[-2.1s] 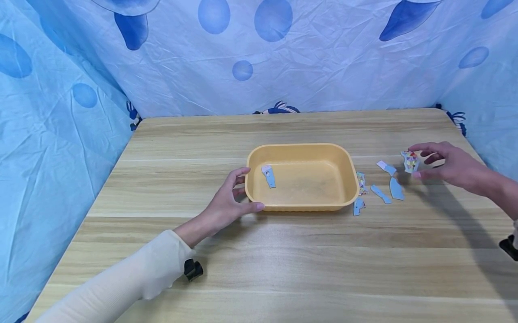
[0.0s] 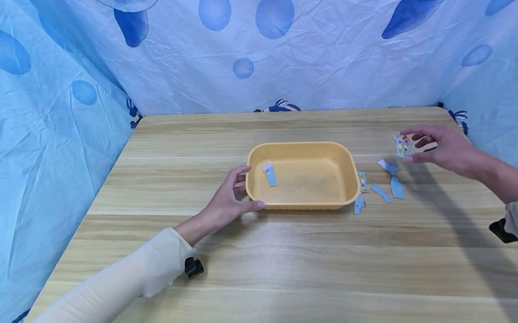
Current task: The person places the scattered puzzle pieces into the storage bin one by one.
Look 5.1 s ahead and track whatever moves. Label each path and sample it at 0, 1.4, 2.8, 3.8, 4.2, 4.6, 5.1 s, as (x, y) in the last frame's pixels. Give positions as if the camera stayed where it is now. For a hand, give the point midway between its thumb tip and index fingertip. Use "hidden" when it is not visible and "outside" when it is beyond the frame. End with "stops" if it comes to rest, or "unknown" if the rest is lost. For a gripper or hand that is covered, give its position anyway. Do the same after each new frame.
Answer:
colorful patterned puzzle piece: (402, 145) (390, 128) (353, 123) (329, 128) (317, 132) (307, 137) (296, 142)
right hand: (402, 144) (388, 126) (349, 121) (326, 126) (314, 131) (304, 136) (294, 142)

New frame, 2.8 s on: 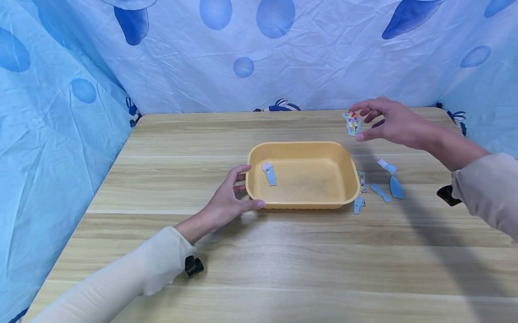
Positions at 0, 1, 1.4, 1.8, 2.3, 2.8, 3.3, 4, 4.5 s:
colorful patterned puzzle piece: (353, 123) (329, 127) (317, 132) (307, 136) (296, 142) (291, 148) (285, 156) (289, 181) (289, 181)
right hand: (349, 121) (326, 126) (315, 131) (304, 136) (294, 141) (288, 148) (282, 156) (285, 158) (288, 154)

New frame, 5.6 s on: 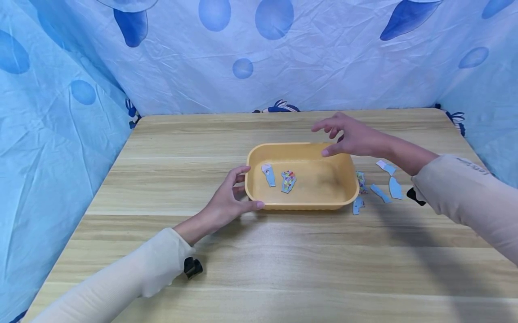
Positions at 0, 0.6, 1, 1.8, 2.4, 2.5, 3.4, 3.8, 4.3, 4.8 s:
right hand: (314, 141) (334, 130) (346, 130) (368, 136) (375, 144) (376, 146) (379, 160) (381, 164) stops

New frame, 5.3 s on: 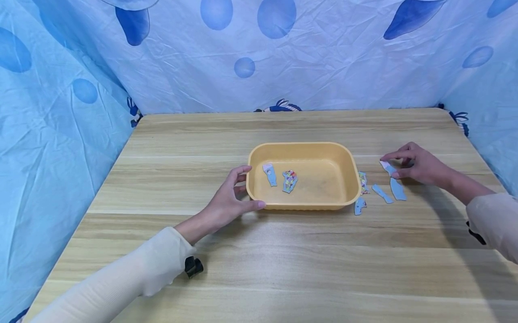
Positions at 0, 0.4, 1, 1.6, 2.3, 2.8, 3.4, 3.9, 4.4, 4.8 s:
short blue and pink puzzle piece: (388, 168) (389, 168) (388, 163) (391, 157) (385, 148) (379, 140) (360, 135) (347, 139) (337, 145) (327, 151)
right hand: (387, 167) (386, 168) (389, 161) (389, 155) (383, 145) (376, 138) (356, 134) (344, 138) (334, 143) (323, 151)

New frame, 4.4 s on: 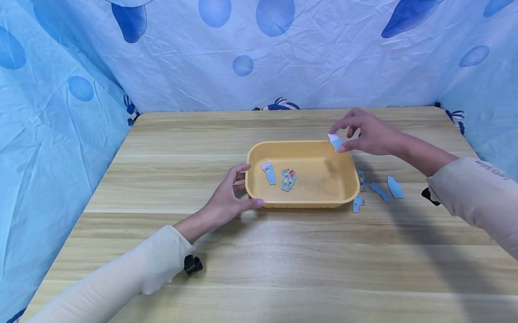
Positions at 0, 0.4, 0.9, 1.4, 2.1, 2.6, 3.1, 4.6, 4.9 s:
short blue and pink puzzle piece: (336, 143) (326, 148) (318, 153) (312, 157) (307, 158) (303, 172) stops
right hand: (333, 141) (322, 149) (313, 153) (308, 157) (302, 159) (302, 158) (306, 156) (332, 145) (339, 143)

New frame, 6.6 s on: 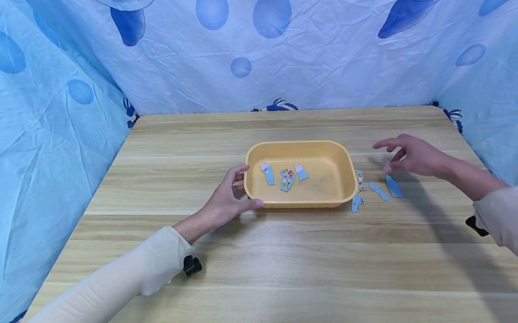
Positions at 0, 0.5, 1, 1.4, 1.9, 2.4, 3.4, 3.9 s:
curved plain blue puzzle piece: (393, 187) (393, 187) (393, 187) (393, 187) (393, 187) (393, 184) (393, 181) (391, 168)
right hand: (378, 158) (383, 167) (387, 173) (388, 181) (390, 184) (390, 185) (389, 180) (389, 169)

